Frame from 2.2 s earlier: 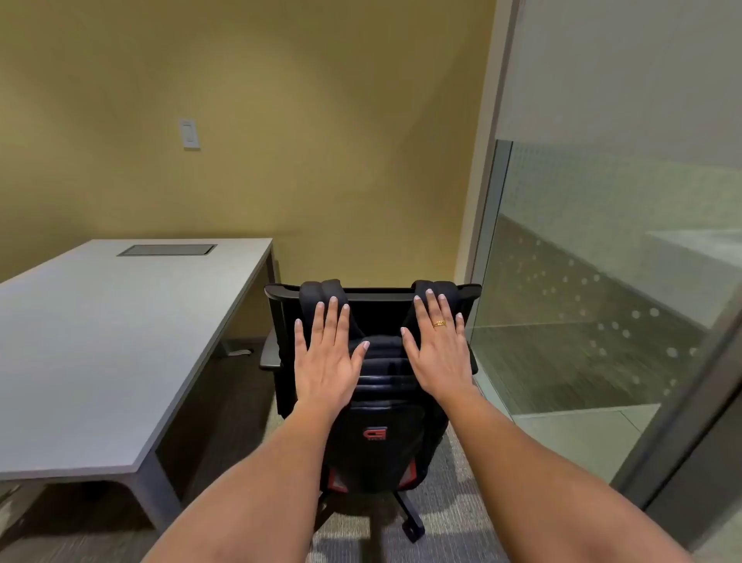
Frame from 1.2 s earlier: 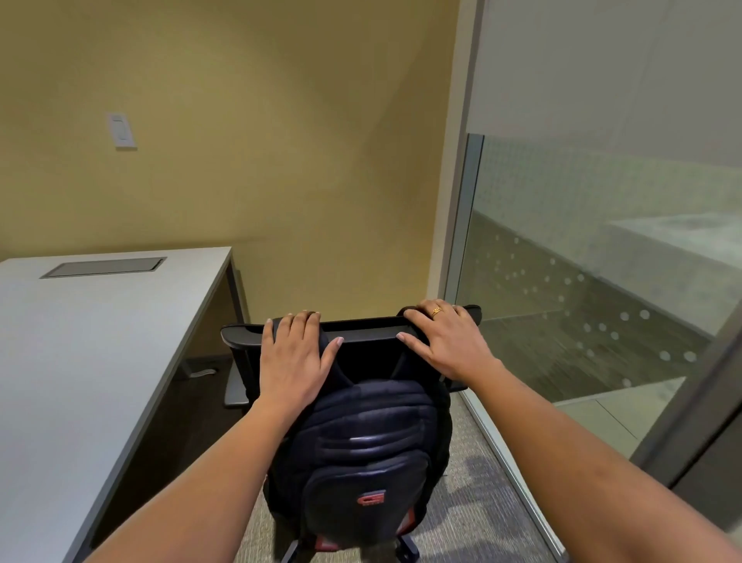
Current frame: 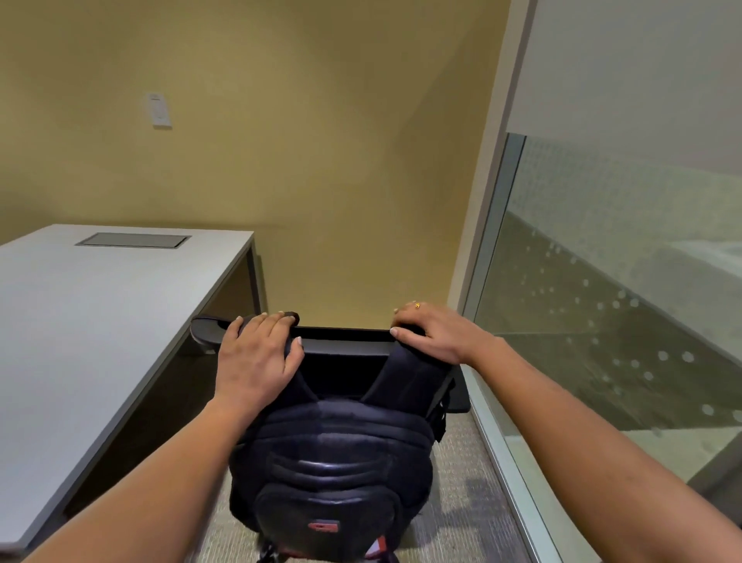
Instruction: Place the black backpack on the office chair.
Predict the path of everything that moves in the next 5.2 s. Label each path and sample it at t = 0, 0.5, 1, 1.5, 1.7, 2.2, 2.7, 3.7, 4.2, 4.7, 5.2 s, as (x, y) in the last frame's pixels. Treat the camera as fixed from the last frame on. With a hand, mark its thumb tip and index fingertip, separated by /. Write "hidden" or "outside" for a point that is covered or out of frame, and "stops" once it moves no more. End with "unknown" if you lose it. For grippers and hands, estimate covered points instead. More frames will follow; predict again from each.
black backpack with red logo: (332, 470) (334, 470) (334, 468) (332, 460) (327, 468) (304, 464) (308, 467) (332, 463) (342, 468) (330, 473) (320, 472)
black mesh office chair: (342, 374) (343, 376) (338, 375) (338, 374) (333, 378) (304, 376) (297, 378) (342, 368) (346, 377) (336, 378) (330, 371)
left hand: (296, 337)/(287, 329) (293, 339)/(283, 335) (292, 339)/(281, 337) (292, 338)/(281, 336) (288, 335)/(280, 327) (277, 315)/(247, 309) (283, 307)/(219, 301) (275, 314)/(223, 315) (298, 319)/(238, 312) (308, 322)/(253, 314) (309, 326)/(259, 316)
right hand: (392, 329)/(400, 337) (404, 333)/(431, 336) (412, 304)/(421, 322) (424, 320)/(422, 320) (417, 318)/(411, 318) (369, 318)/(386, 326) (348, 331)/(369, 342) (413, 343)/(436, 339) (455, 327)/(471, 348) (416, 359)/(436, 368) (316, 440)/(335, 390)

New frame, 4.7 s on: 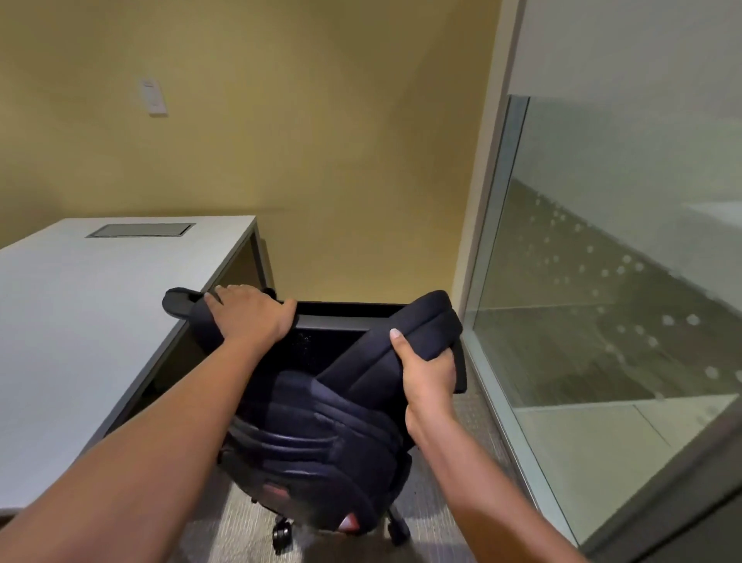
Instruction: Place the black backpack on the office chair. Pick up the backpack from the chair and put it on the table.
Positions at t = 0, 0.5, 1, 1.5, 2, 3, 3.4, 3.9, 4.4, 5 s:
black backpack with red logo: (321, 441) (301, 445) (304, 458) (299, 493) (274, 486) (253, 506) (251, 534) (337, 516) (483, 475) (618, 376)
black mesh office chair: (319, 351) (341, 335) (360, 338) (387, 340) (371, 336) (294, 342) stops
left hand: (291, 297)/(238, 292) (290, 300)/(243, 293) (289, 302)/(245, 297) (299, 302)/(269, 294) (246, 312)/(248, 296) (230, 369)/(231, 360) (251, 421)/(259, 372) (387, 349)/(355, 324) (568, 287)/(507, 266) (698, 274)/(655, 193)
right hand: (392, 328)/(416, 337) (296, 408)/(315, 361) (296, 410)/(330, 398) (297, 431)/(332, 427) (267, 435)/(305, 417) (265, 425)/(307, 399) (262, 419)/(309, 390) (393, 364)/(422, 303) (571, 375)/(633, 274) (719, 261)/(723, 183)

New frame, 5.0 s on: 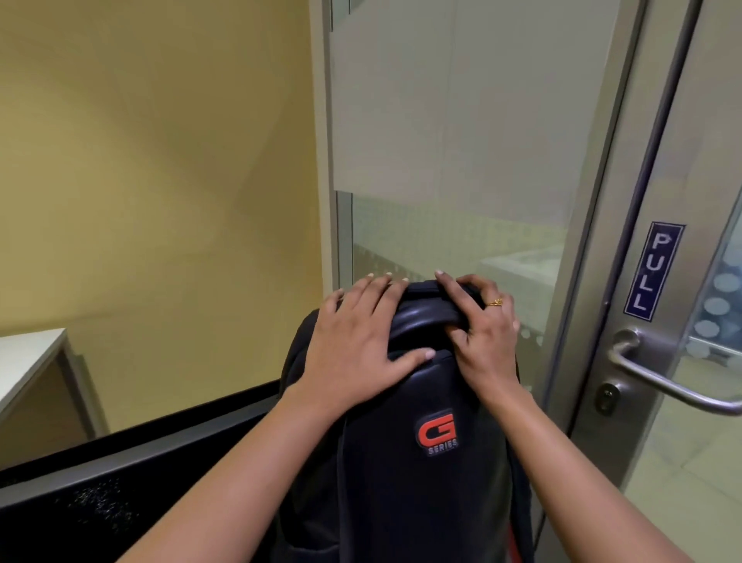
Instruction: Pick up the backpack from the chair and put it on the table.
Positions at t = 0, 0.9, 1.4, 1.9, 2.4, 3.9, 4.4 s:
black backpack with red logo: (412, 435) (400, 335) (372, 279) (316, 260) (270, 262) (164, 252) (114, 257)
left hand: (433, 340)/(402, 280) (395, 266)/(379, 236) (370, 220)/(356, 205) (306, 214)/(292, 197) (253, 219)/(239, 206) (130, 219)/(114, 212) (65, 216)/(48, 209)
right hand: (452, 324)/(442, 267) (407, 271)/(397, 247) (377, 221)/(370, 208) (317, 212)/(309, 203) (261, 224)/(256, 212) (139, 221)/(127, 212) (76, 217)/(64, 207)

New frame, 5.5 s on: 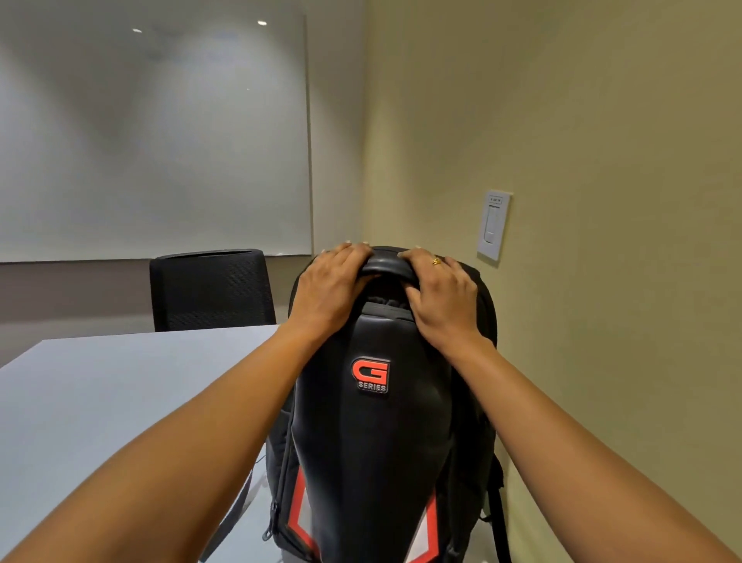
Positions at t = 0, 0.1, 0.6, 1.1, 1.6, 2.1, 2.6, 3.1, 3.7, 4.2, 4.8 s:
black backpack with red logo: (380, 412) (383, 402) (368, 371) (360, 371) (344, 374) (340, 385) (331, 388) (374, 387) (416, 385) (441, 387) (440, 390)
left hand: (370, 272)/(367, 254) (371, 277)/(370, 259) (361, 281)/(365, 251) (353, 281)/(340, 246) (354, 271)/(331, 250) (346, 260)/(323, 277) (341, 261)/(328, 251) (401, 265)/(403, 249) (456, 291)/(456, 267) (469, 314)/(468, 292) (476, 320)/(472, 296)
right hand: (410, 284)/(405, 256) (409, 290)/(404, 262) (378, 291)/(405, 262) (361, 324)/(381, 285) (367, 305)/(382, 282) (291, 334)/(340, 297) (341, 297)/(361, 276) (386, 303)/(411, 267) (475, 298)/(481, 270) (497, 299)/(505, 281) (499, 305)/(508, 285)

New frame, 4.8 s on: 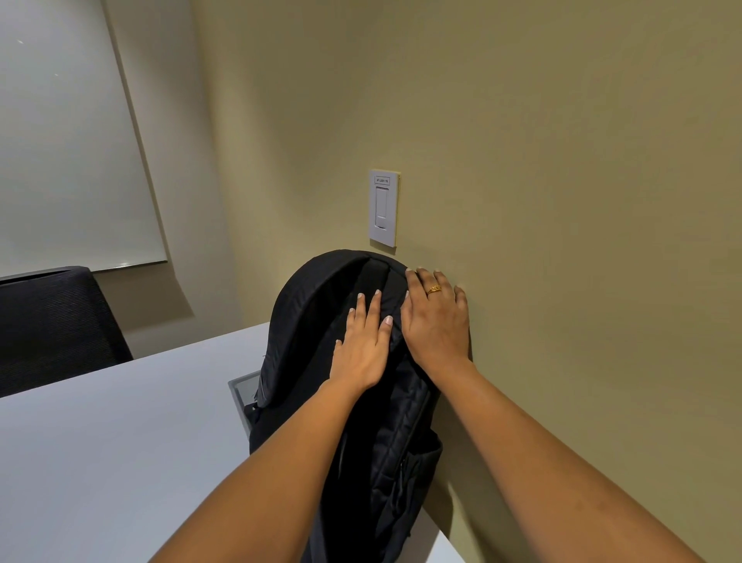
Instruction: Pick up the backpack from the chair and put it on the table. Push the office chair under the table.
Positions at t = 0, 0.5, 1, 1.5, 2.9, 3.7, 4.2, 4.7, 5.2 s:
black backpack with red logo: (365, 409) (366, 416) (228, 529) stops
left hand: (388, 317)/(377, 290) (384, 314)/(373, 289) (316, 366)/(301, 339) outside unknown
right hand: (409, 296)/(412, 273) (406, 295)/(412, 272) (320, 358)/(321, 325) outside unknown

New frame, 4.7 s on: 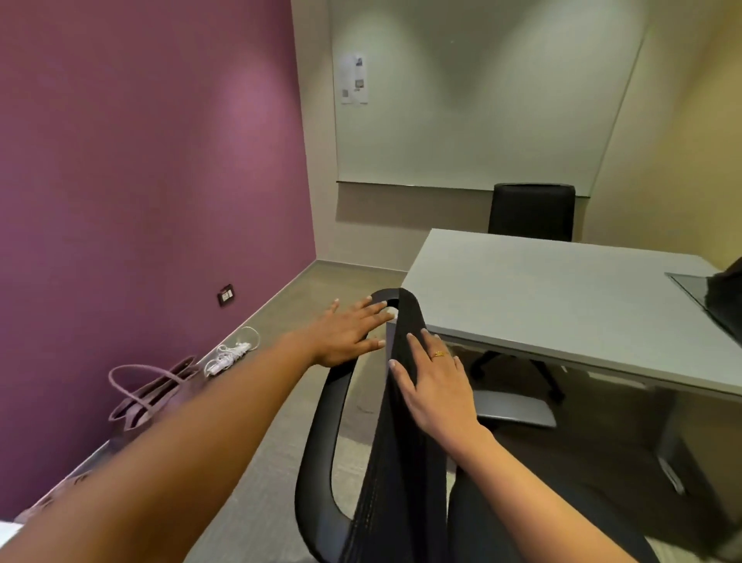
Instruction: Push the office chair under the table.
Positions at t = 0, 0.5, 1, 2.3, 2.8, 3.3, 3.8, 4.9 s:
black mesh office chair: (412, 482) (412, 480) (396, 459) (298, 438) (297, 439) (338, 450) (422, 484) (484, 485)
left hand: (386, 340)/(394, 308) (394, 343)/(406, 315) (411, 349)/(430, 337) (339, 383)/(387, 371) (339, 397)/(385, 387) (388, 439)/(422, 428) (480, 443)/(497, 427) (548, 474)/(548, 450)
right hand: (392, 358)/(410, 327) (379, 353)/(401, 330) (384, 352)/(412, 337) (335, 402)/(388, 422) (345, 411)/(388, 418) (399, 450)/(450, 449) (486, 456)/(535, 477) (579, 491)/(643, 519)

